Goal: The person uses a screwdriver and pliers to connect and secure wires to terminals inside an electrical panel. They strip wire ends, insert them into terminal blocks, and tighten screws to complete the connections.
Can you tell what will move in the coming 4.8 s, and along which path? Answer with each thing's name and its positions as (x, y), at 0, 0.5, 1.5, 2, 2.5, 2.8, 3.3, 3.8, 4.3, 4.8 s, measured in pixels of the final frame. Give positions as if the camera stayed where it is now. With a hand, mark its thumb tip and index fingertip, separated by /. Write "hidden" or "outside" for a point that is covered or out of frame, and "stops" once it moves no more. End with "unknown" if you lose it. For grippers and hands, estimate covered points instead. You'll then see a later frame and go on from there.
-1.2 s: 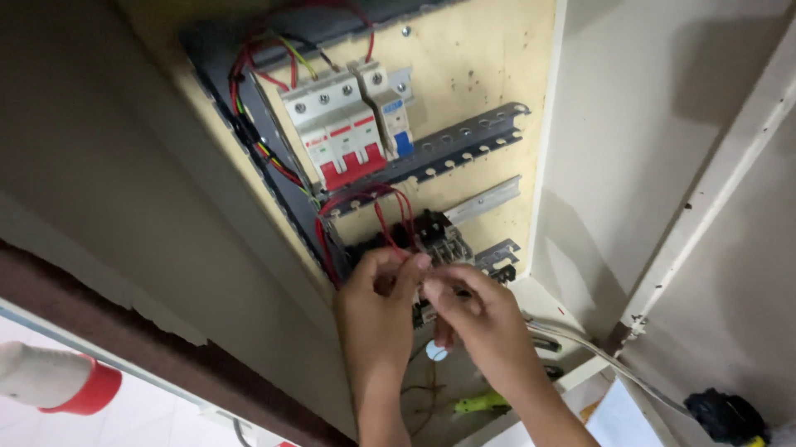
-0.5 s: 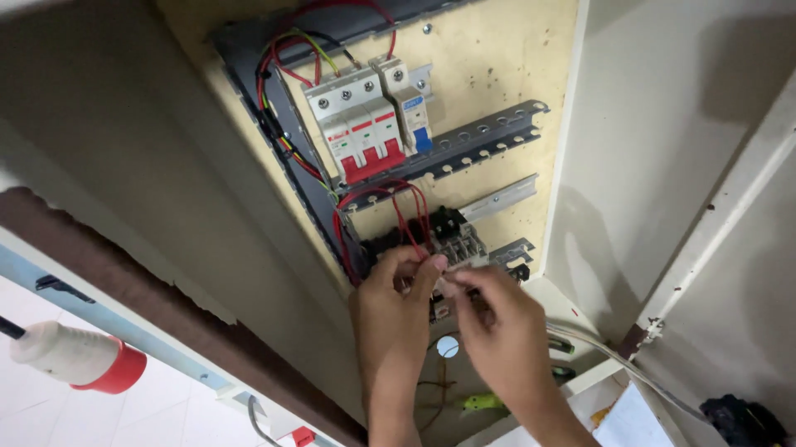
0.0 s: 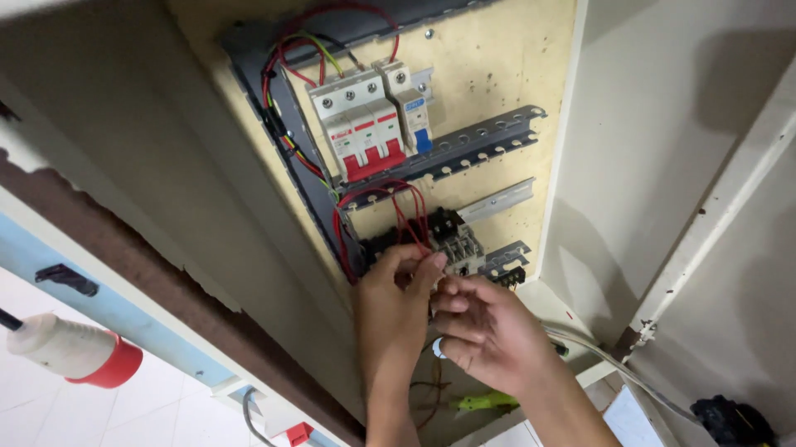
lime green screwdriver: (485, 401) (485, 401) (468, 415) (468, 396) (497, 365) (528, 330) (520, 329) (532, 338) (463, 316) (497, 337)
left hand: (437, 259)/(435, 266) (437, 259)/(433, 263) (427, 260)/(425, 248) stops
right hand: (452, 282)/(455, 297) (452, 285)/(452, 303) (470, 435)/(470, 404) (480, 406)/(471, 388) unknown

